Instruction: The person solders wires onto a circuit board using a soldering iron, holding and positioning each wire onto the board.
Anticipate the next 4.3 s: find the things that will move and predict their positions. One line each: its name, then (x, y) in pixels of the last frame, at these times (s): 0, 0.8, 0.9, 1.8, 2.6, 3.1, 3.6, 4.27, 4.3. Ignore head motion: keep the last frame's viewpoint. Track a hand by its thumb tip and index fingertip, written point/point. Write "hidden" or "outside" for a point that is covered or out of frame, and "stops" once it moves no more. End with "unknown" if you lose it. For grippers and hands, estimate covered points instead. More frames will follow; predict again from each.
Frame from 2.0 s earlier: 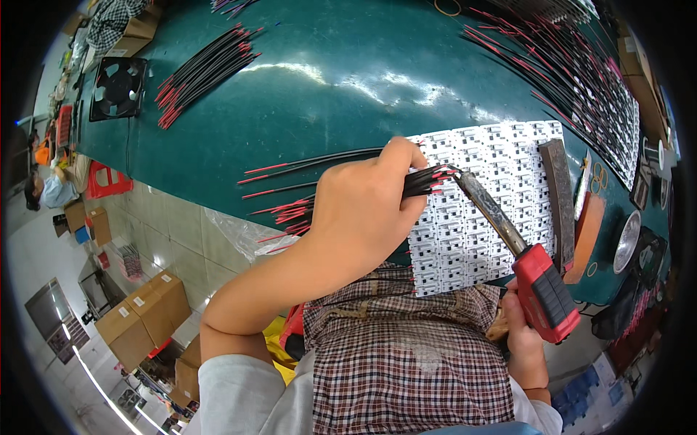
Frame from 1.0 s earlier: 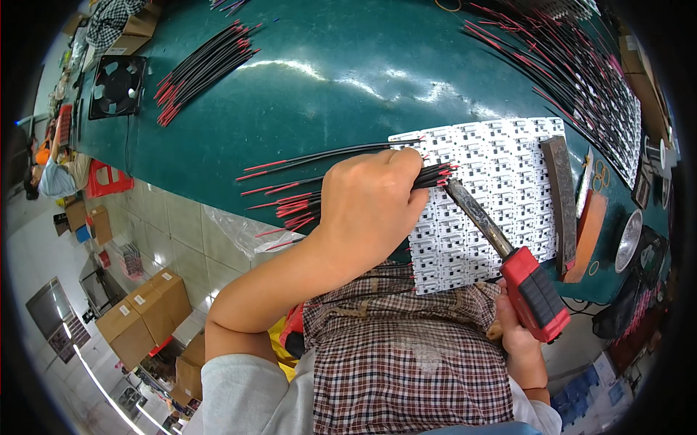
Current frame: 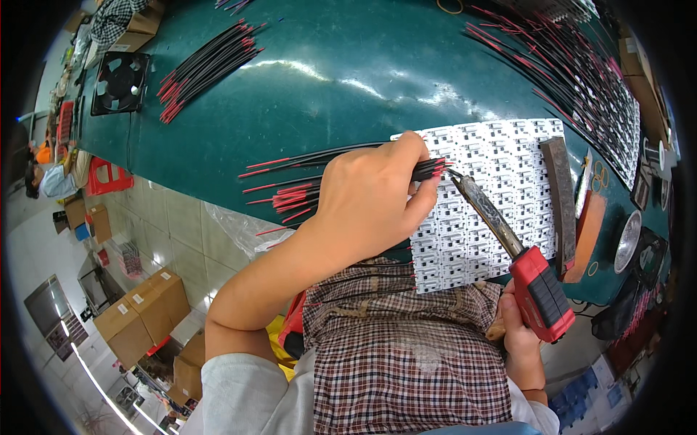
red soldering iron gun: (527, 268) (519, 279) (517, 279) (517, 281) (526, 280) (529, 282) (520, 290) (511, 288) (511, 288)
bundle of black and red wires: (357, 187) (365, 207) (365, 208) (361, 200) (363, 196) (348, 199) (368, 224) stops
left hand: (422, 177)/(416, 162) (422, 193)/(410, 189) (422, 193)/(411, 190) (422, 194)/(418, 178) (427, 192)/(420, 176) (398, 166)/(398, 143) (421, 210)/(416, 202) (423, 205)/(411, 199) (423, 205)/(411, 200)
right hand: (495, 300)/(505, 285) (490, 306)/(499, 290) (489, 305)/(499, 291) (489, 307)/(499, 293) (494, 312)/(502, 294) (496, 315)/(505, 297) (489, 319)/(498, 302) (489, 313)/(495, 302) (489, 313)/(495, 302)

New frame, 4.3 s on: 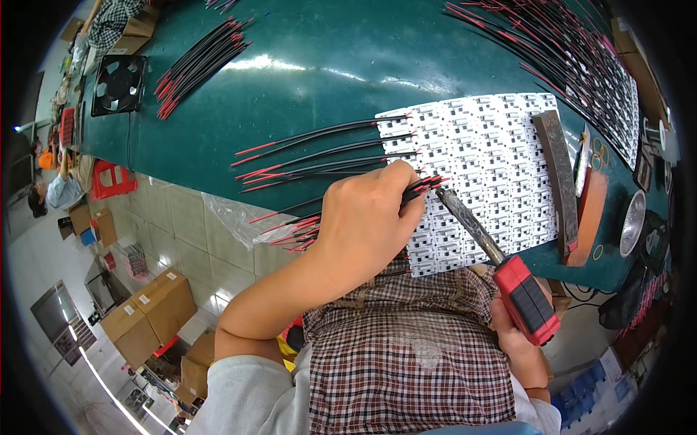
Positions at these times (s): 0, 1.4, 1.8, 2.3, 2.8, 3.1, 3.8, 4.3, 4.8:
red soldering iron gun: (513, 276) (519, 278) (526, 276) (524, 286) (508, 283) (507, 282) (510, 284) (519, 281) (523, 284)
bundle of black and red wires: (365, 211) (362, 206) (358, 192) (359, 221) (363, 222) (364, 221) (363, 217) (363, 214) (346, 192)
left hand: (417, 192)/(405, 187) (411, 205)/(406, 193) (413, 183)/(408, 168) (412, 203)/(415, 186) (422, 205)/(408, 204) (419, 206)/(410, 204) (408, 211)/(415, 201) (411, 205)/(414, 197) (395, 172)/(397, 160)

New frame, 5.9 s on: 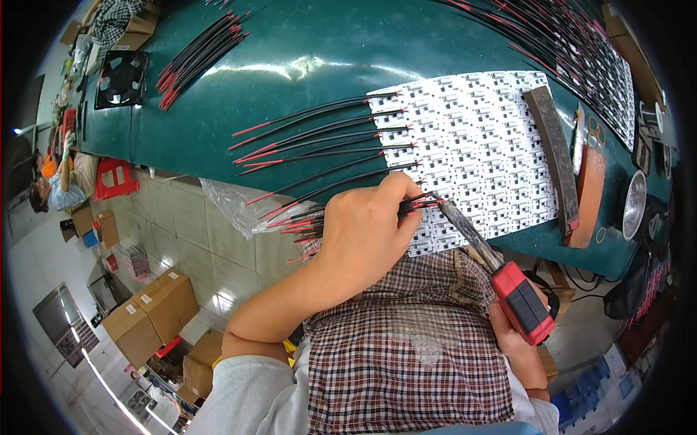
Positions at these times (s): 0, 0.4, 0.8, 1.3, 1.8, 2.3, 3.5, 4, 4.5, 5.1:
red soldering iron gun: (509, 279) (514, 281) (510, 282) (522, 283) (535, 274) (532, 259) (508, 284) stops
bundle of black and red wires: (363, 215) (364, 214) (364, 210) (364, 210) (146, 179) (229, 77) (370, 227) (371, 227) (367, 217) (373, 222)
left hand: (411, 207)/(409, 197) (414, 206)/(410, 197) (419, 199)/(410, 197) (419, 203)/(413, 198) (99, 119)/(160, 89) (238, 61)/(236, 44) (420, 213)/(406, 216) (414, 218)/(408, 217) (408, 214)/(410, 205) (414, 217)/(414, 211)
right hand: (486, 304)/(495, 293) (488, 306)/(498, 294) (488, 306)/(498, 294) (490, 312)/(500, 298) (499, 307)/(511, 286) (512, 290)/(516, 276) (486, 310)/(493, 297) stops

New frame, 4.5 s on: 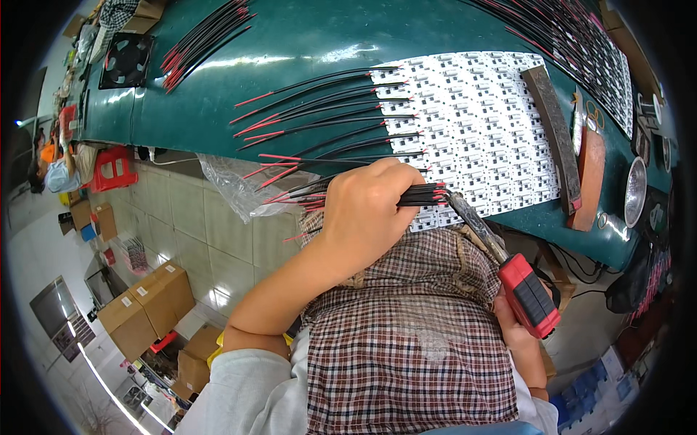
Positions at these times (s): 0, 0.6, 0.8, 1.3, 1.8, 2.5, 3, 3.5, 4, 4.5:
bundle of black and red wires: (370, 198) (377, 202) (376, 203) (379, 202) (371, 190) (374, 221) (377, 223) (378, 222) (376, 213) (378, 214)
left hand: (412, 196)/(414, 185) (417, 199)/(418, 191) (419, 201)/(417, 190) (420, 199)/(411, 192) (423, 182)/(412, 172) (416, 209)/(408, 203) (419, 217)/(413, 206) (420, 213)/(413, 206) (418, 204)/(410, 201) (417, 206)/(413, 198)
right hand: (492, 301)/(500, 285) (492, 298)/(502, 286) (491, 296)/(501, 285) (492, 300)/(499, 289) (493, 302)/(502, 287) (492, 311)/(502, 297) stops

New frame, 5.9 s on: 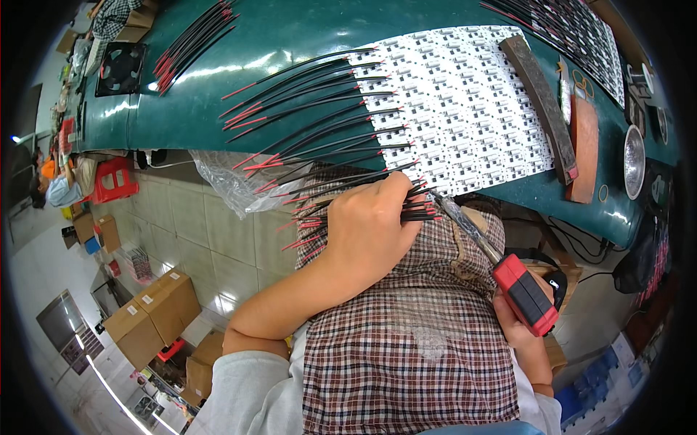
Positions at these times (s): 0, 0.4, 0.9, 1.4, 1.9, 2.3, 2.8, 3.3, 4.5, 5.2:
red soldering iron gun: (511, 273) (514, 274) (510, 272) (516, 276) (544, 253) (591, 208) (539, 82) (535, 74) (529, 89) (534, 109)
bundle of black and red wires: (368, 217) (370, 217) (365, 204) (368, 203) (355, 201) (299, 142) (360, 165) (354, 152) (335, 162) (303, 107)
dark metal bar weight: (544, 104) (544, 104) (544, 104) (544, 104) (544, 104) (544, 104) (544, 104) (544, 104) (544, 104) (531, 91)
left hand: (411, 219)/(401, 196) (413, 217)/(401, 198) (410, 203)/(405, 191) (408, 206)/(407, 191) (394, 201)/(397, 181) (338, 126)/(350, 95) (435, 151)/(455, 122) (438, 143)/(458, 119) (427, 151)/(454, 133) (376, 88)/(355, 74)
right hand: (491, 300)/(500, 284) (492, 299)/(502, 286) (489, 300)/(499, 285) (496, 300)/(505, 287) (511, 283)/(518, 271) (556, 230)/(560, 217) (533, 130)/(562, 99) (531, 121)/(553, 94) (527, 125)/(551, 111) (524, 145)/(556, 123)

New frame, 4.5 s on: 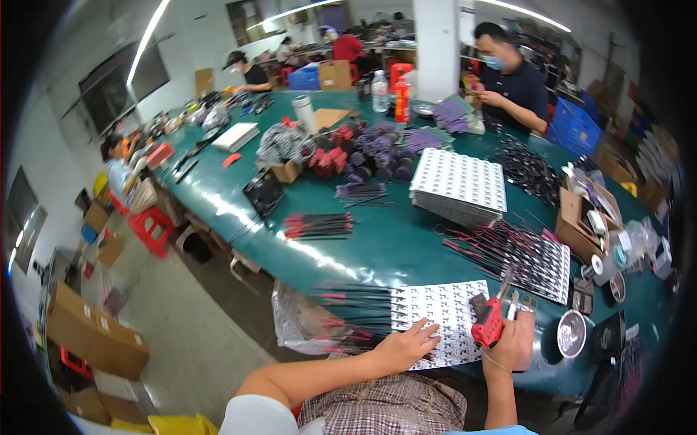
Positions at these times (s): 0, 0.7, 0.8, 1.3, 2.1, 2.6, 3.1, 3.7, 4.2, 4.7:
red soldering iron gun: (491, 314) (490, 324) (497, 324) (499, 334) (487, 334) (481, 329) (480, 330) (489, 339) (487, 337) (478, 329)
bundle of black and red wires: (365, 341) (371, 302) (369, 294) (380, 297) (386, 298) (386, 297) (388, 300) (383, 305) (380, 304) (383, 297)
left hand: (421, 349)/(440, 340) (408, 306)/(401, 296) (409, 297)/(400, 292) (410, 290)/(402, 288) (412, 291)/(407, 289) (413, 291)/(408, 289) (416, 293)/(411, 291) (416, 300)/(411, 295) (422, 298)/(415, 294) (413, 293)/(408, 289)
right hand: (488, 337)/(502, 324) (481, 346)/(501, 328) (488, 339)/(507, 326) (473, 359)/(482, 341) (467, 358)/(475, 345) (464, 354)/(469, 344) (465, 355)/(472, 340) (476, 361)/(482, 356) (473, 364)/(477, 369) (462, 353)/(469, 339)

